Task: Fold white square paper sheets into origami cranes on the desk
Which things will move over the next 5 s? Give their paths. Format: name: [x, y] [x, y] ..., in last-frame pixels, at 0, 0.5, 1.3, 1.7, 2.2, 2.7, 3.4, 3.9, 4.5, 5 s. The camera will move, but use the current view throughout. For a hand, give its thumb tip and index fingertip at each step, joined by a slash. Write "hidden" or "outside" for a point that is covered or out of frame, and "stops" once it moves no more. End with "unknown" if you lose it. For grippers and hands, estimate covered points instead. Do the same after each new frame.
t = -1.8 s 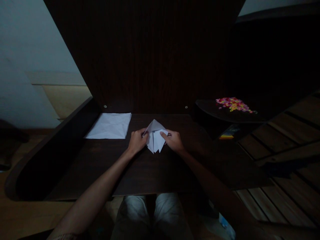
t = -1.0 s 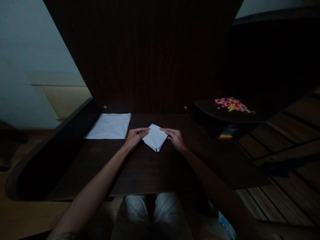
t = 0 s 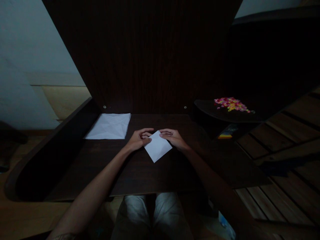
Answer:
folded white origami paper: [158, 147] [159, 150] [155, 134] [155, 133] [157, 136] [156, 138] [155, 142] [155, 141] [157, 140] [159, 143]
left hand: [153, 141]/[154, 130] [156, 145]/[157, 135] [153, 136]/[146, 123] [153, 138]/[148, 124] [153, 136]/[149, 125] [151, 135]/[148, 127] [149, 138]/[151, 137] [148, 143]/[150, 141] [153, 148]/[155, 141] [154, 147]/[157, 143]
right hand: [160, 135]/[158, 132] [159, 135]/[160, 135] [161, 134]/[163, 128] [159, 137]/[159, 131] [162, 135]/[162, 131] [163, 137]/[162, 131] [163, 139]/[158, 129] [159, 147]/[158, 140] [162, 149]/[157, 138] [162, 140]/[159, 130]

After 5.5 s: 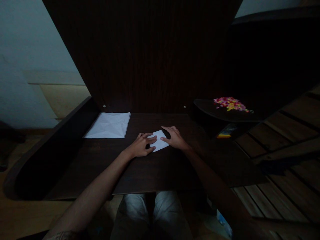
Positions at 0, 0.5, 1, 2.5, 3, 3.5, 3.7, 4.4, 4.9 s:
folded white origami paper: [158, 141] [159, 140] [158, 138] [157, 134] [158, 141] [161, 142] [161, 141] [158, 145] [152, 128]
left hand: [155, 149]/[159, 140] [156, 148]/[159, 142] [159, 153]/[159, 135] [155, 137]/[155, 133] [155, 142]/[157, 139] [153, 137]/[155, 134] [152, 137]/[154, 134] [155, 142]/[156, 137] [149, 130]/[148, 128]
right hand: [161, 138]/[160, 127] [162, 135]/[163, 129] [162, 133]/[161, 132] [162, 133]/[163, 133] [162, 136]/[162, 135] [165, 134]/[163, 131] [166, 133]/[164, 133] [162, 139]/[158, 133] [161, 141]/[160, 121]

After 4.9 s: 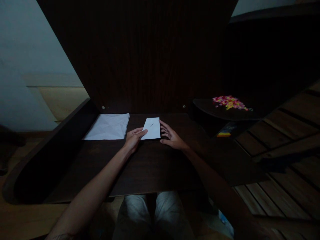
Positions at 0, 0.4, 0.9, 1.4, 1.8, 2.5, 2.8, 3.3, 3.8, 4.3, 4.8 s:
folded white origami paper: [151, 129] [155, 132] [154, 139] [156, 144] [156, 143] [156, 143] [156, 143] [156, 141] [157, 140] [156, 137] [155, 134]
left hand: [148, 131]/[148, 129] [153, 137]/[150, 132] [157, 140]/[157, 138] [156, 139]/[157, 138] [151, 136]/[154, 133] [157, 140]/[154, 130] [157, 142]/[153, 130] [153, 134]/[154, 130] [155, 137]/[155, 129] [152, 133]/[149, 128] [153, 135]/[152, 127]
right hand: [160, 142]/[160, 121] [159, 137]/[158, 137] [158, 138]/[160, 129] [158, 140]/[156, 135] [160, 136]/[156, 134] [158, 137]/[158, 131] [159, 135]/[157, 131] [160, 132]/[158, 128] [160, 133]/[159, 129] [161, 131]/[163, 130] [159, 133]/[158, 127]

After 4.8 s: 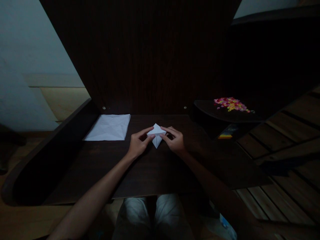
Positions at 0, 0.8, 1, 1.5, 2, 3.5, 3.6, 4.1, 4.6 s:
folded white origami paper: [157, 135] [157, 139] [157, 139] [157, 138] [156, 133] [156, 139] [156, 140] [156, 142] [157, 139]
left hand: [154, 136]/[153, 128] [153, 141]/[159, 139] [154, 137]/[154, 136] [155, 138]/[153, 136] [156, 138]/[152, 129] [151, 133]/[150, 133] [151, 134]/[150, 134] [151, 134]/[150, 133] [149, 137]/[149, 129]
right hand: [160, 134]/[159, 128] [159, 140]/[155, 138] [157, 143]/[157, 129] [156, 141]/[156, 142] [162, 137]/[156, 132] [161, 133]/[159, 134] [161, 134]/[160, 134] [163, 137]/[165, 133] [164, 131]/[167, 131]

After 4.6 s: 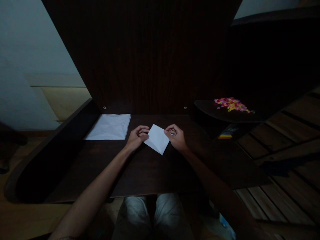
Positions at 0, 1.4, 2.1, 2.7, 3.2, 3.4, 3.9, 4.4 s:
left hand: [150, 136]/[149, 129] [149, 147]/[151, 139] [149, 144]/[151, 140] [149, 149]/[151, 138] [147, 142]/[151, 138] [146, 141]/[152, 134] [151, 138]/[151, 130] [154, 146]/[156, 135]
right hand: [165, 131]/[167, 131] [162, 148]/[157, 139] [161, 147]/[157, 139] [162, 140]/[158, 139] [163, 142]/[161, 141] [163, 146]/[159, 139] [160, 138]/[159, 134] [162, 137]/[164, 132]

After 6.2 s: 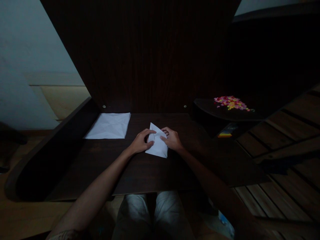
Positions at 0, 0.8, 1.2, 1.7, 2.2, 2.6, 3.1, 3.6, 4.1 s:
folded white origami paper: [158, 142] [157, 141] [156, 139] [155, 142] [155, 142] [155, 141] [156, 139] [156, 139] [153, 130]
left hand: [152, 142]/[156, 134] [153, 142]/[154, 127] [153, 141]/[153, 126] [152, 139]/[152, 127] [154, 145]/[153, 132] [153, 141]/[155, 139] [155, 143]/[156, 137] [156, 143]/[159, 137] [148, 129]/[151, 126]
right hand: [161, 137]/[160, 132] [163, 139]/[159, 133] [159, 137]/[158, 132] [161, 138]/[154, 137] [158, 141]/[155, 134] [159, 137]/[159, 133] [160, 136]/[161, 132] [159, 134]/[161, 130] [165, 128]/[167, 123]

